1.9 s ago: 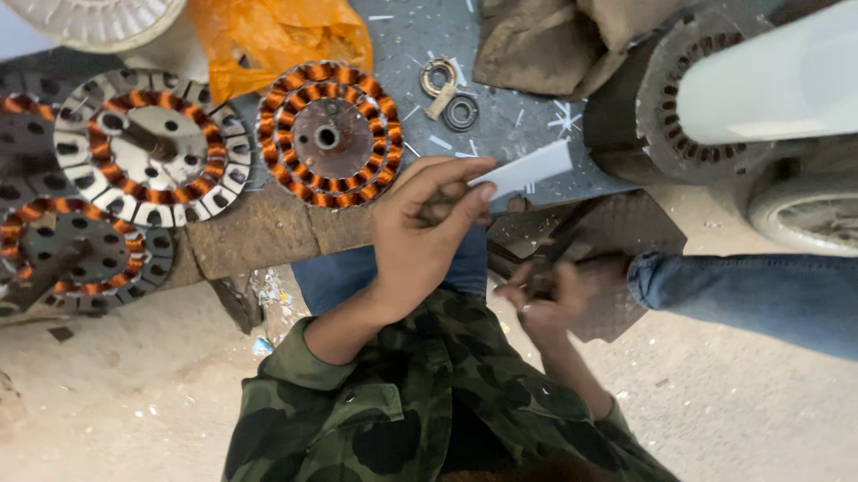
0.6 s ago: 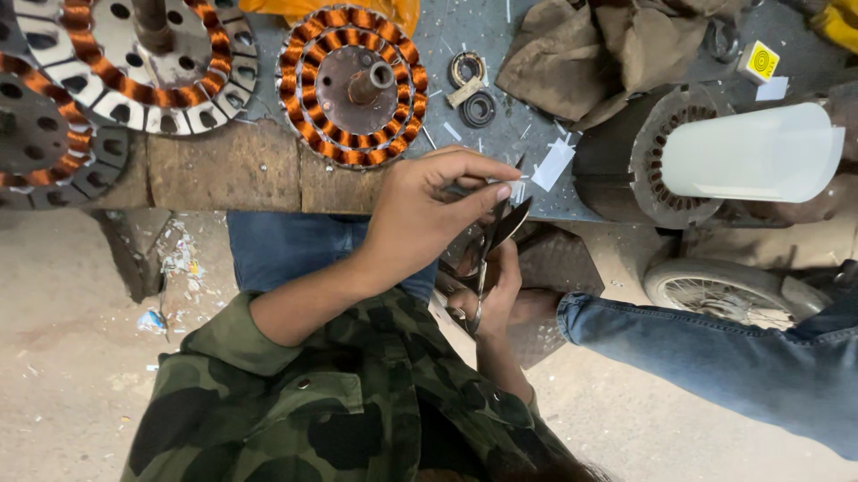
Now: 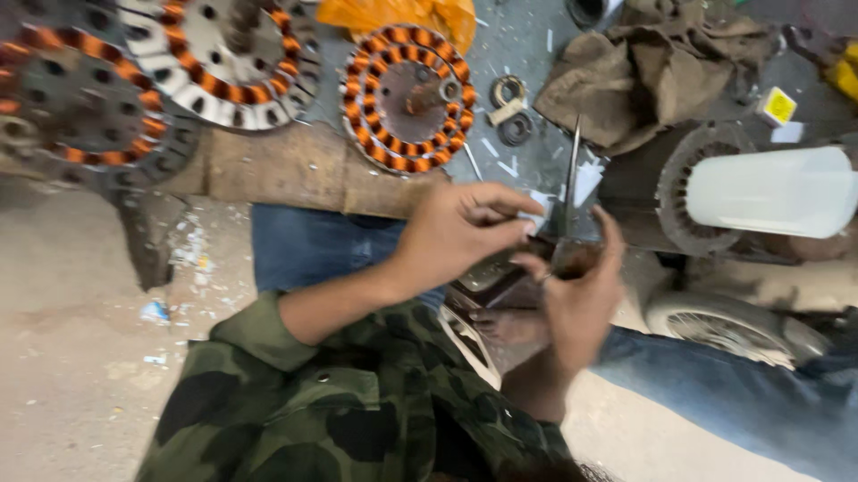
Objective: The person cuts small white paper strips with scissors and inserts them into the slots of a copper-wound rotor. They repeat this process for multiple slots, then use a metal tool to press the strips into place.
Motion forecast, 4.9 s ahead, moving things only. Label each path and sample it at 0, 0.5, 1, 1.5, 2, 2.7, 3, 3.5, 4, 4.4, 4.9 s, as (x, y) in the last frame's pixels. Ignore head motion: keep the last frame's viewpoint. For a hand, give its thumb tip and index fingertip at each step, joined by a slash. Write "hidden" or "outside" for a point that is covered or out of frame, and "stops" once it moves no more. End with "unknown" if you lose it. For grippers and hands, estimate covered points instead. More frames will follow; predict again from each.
large metal scissors: (567, 208) (562, 155) stops
small white paper piece: (531, 222) (493, 249) (487, 250) (515, 232) (503, 208) (442, 160) hidden hidden hidden hidden (486, 225)
left hand: (526, 226)/(538, 206) (474, 247)/(483, 229) (458, 259)/(480, 225) (462, 208)/(460, 169) (404, 185)/(420, 128) (412, 173)/(428, 130) (412, 177)/(428, 135) (410, 179)/(427, 140) (403, 175)/(420, 142) (407, 180)/(413, 153) (412, 205)/(415, 176)
right hand: (515, 256)/(589, 213) (518, 244)/(521, 227) (488, 255)/(494, 244) (521, 225)/(523, 227) (515, 213)/(518, 206) (443, 172)/(450, 153) (441, 180)/(448, 159) (443, 186)/(441, 167) (446, 190)/(437, 167) (437, 212)/(433, 175) (477, 247)/(483, 231)

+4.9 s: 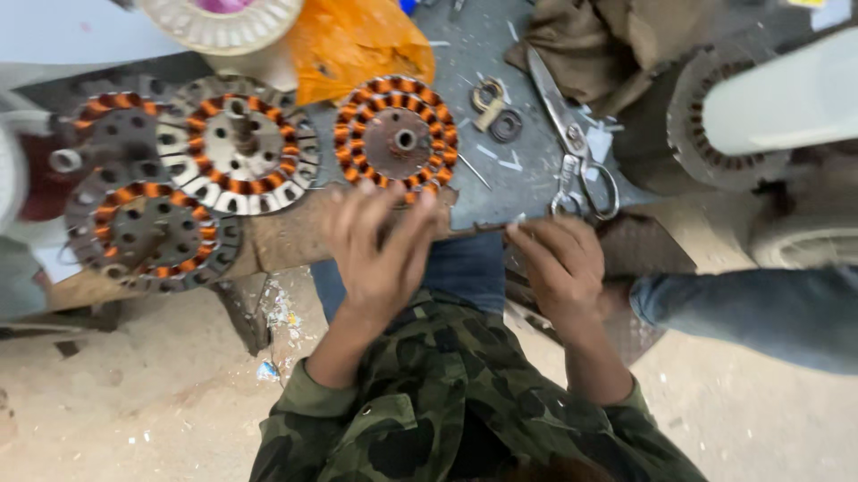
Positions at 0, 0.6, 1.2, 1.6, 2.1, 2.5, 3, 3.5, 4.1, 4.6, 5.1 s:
small white paper piece: (517, 220) (470, 263) (478, 185) (457, 151) (455, 154) hidden hidden hidden hidden hidden hidden
left hand: (439, 224)/(432, 200) (456, 279)/(460, 266) (461, 241)/(465, 215) (426, 202)/(427, 164) (420, 201)/(428, 162) (421, 204)/(429, 166) (428, 200)/(361, 148) (451, 105)/(472, 144) (408, 167)/(410, 98) (404, 206)/(458, 137) (379, 224)/(368, 172)
right hand: (516, 242)/(516, 227) (480, 264)/(478, 253) (495, 183)/(487, 175) (473, 156)/(458, 144) (468, 155)/(466, 141) (480, 173)/(461, 153) (454, 178)/(457, 137) (422, 174)/(438, 121) (503, 160)/(499, 157) (429, 201)/(444, 146) (541, 193)/(529, 193)

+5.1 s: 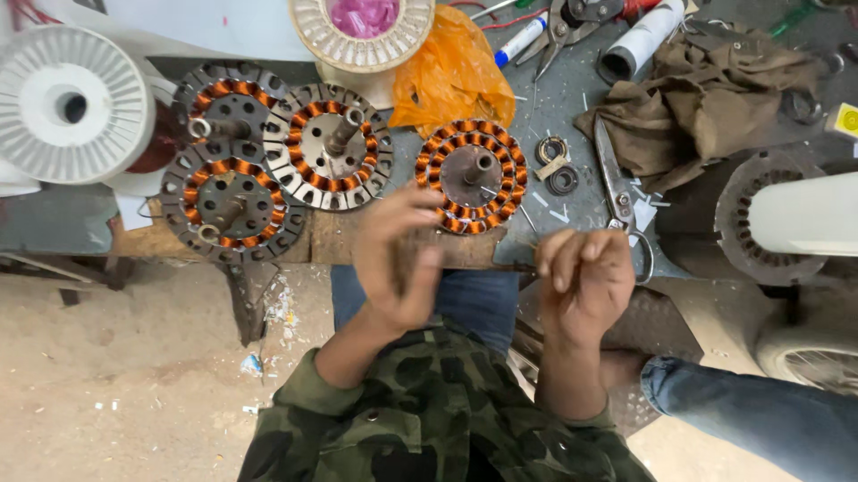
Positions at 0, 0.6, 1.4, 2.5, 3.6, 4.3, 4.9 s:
left hand: (444, 252)/(444, 204) (505, 296)/(517, 270) (496, 339)/(509, 316) (469, 244)/(461, 225) (463, 251)/(464, 246) (459, 250)/(467, 245) (476, 252)/(480, 243)
right hand: (591, 256)/(578, 254) (671, 282)/(684, 251) (686, 222)/(685, 219) (497, 218)/(507, 237) (555, 239)/(542, 241) (544, 198)/(532, 203) (550, 288)/(537, 297)

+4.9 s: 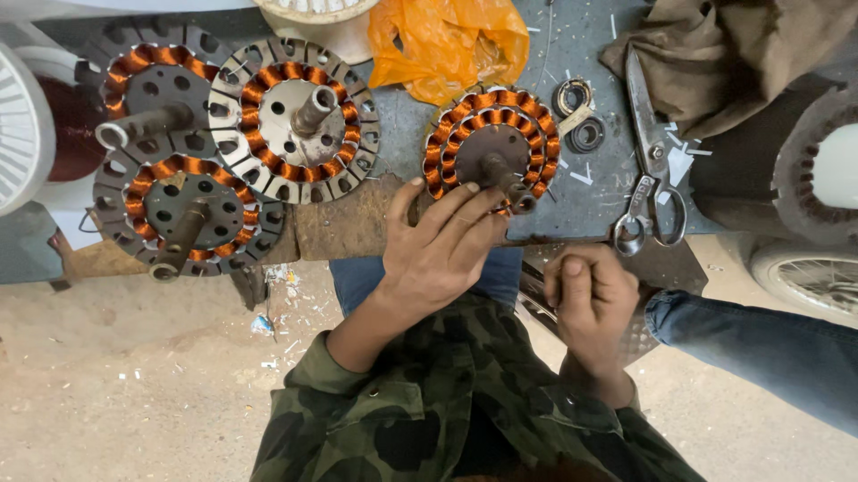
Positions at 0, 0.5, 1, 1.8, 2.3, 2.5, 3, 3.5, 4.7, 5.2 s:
left hand: (490, 223)/(497, 217) (516, 227)/(508, 213) (506, 235)/(525, 214) (524, 228)/(501, 218) (511, 213)/(497, 220) (512, 218)/(494, 225) (506, 223)/(488, 234) (500, 230)/(493, 235) (535, 338)/(550, 314) (519, 387)/(527, 353)
right hand: (575, 255)/(559, 264) (534, 292)/(530, 292) (584, 266)/(574, 259) (565, 170)/(573, 165) (553, 173)/(556, 164) (556, 177)/(558, 169) (565, 189)/(562, 189) (558, 177)/(561, 175) (605, 270)/(501, 262) (496, 248)/(476, 270)

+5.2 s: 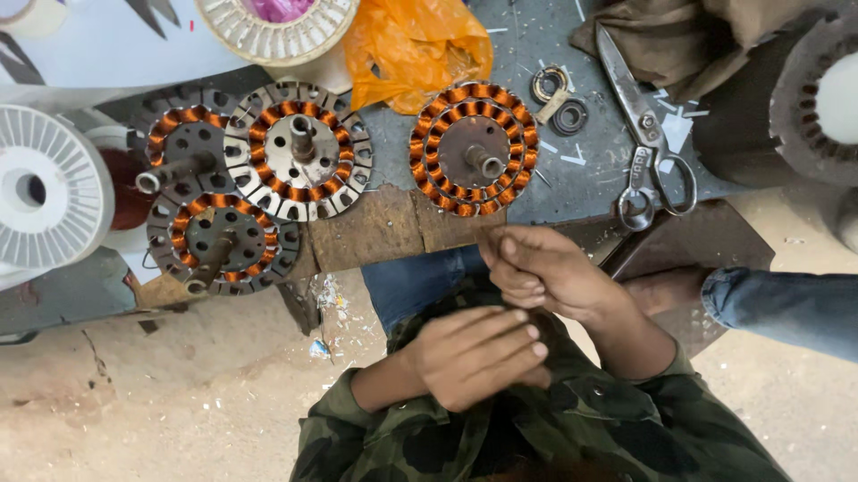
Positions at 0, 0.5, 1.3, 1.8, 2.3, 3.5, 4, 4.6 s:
large metal scissors: (648, 125) (648, 125) (648, 125) (648, 125) (648, 125) (648, 125) (651, 121) (668, 171)
left hand: (538, 371)/(539, 334) (476, 252)/(487, 194) (463, 233)/(484, 196) (514, 230)/(526, 213) (510, 222)/(527, 207) (520, 222)/(527, 211) (517, 229)/(518, 217) (469, 225)/(473, 212)
right hand: (504, 238)/(487, 263) (545, 225)/(550, 207) (518, 209)/(526, 194) (554, 226)/(567, 209) (540, 224)/(549, 206) (540, 228)/(549, 216) (654, 195)/(674, 161) (639, 247)/(673, 198)

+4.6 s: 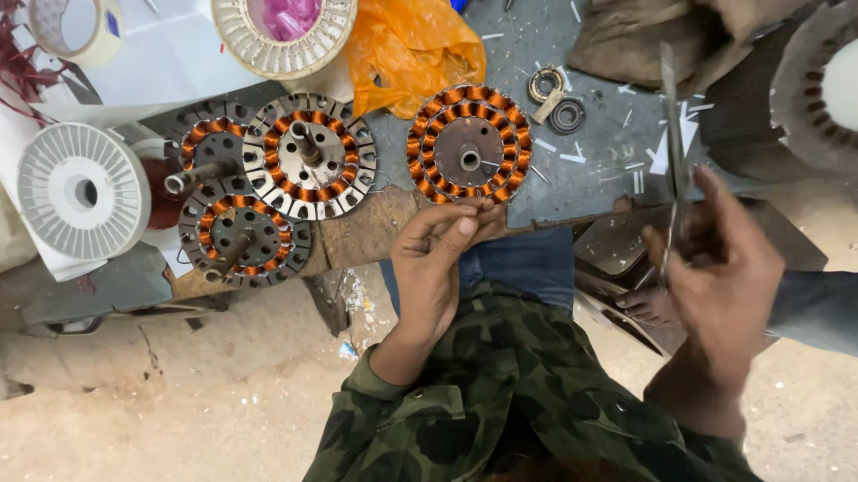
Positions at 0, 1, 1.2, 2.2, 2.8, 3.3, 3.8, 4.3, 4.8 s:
large metal scissors: (676, 167) (501, 282) (551, 279) (636, 113) stops
left hand: (467, 224)/(472, 211) (465, 236)/(464, 224) (473, 234)/(473, 221) (508, 252)/(511, 237) (484, 214)/(481, 199) (491, 191)/(502, 164) (509, 195)/(532, 162) (524, 192)/(536, 165) (515, 194)/(526, 157)
right hand: (649, 246)/(683, 195) (514, 357)/(495, 282) (546, 339)/(542, 268) (544, 265)/(552, 242) (518, 180)/(520, 148) (569, 172)/(579, 158) (566, 179)/(579, 172) (574, 168)/(588, 160) (562, 175)/(570, 160)

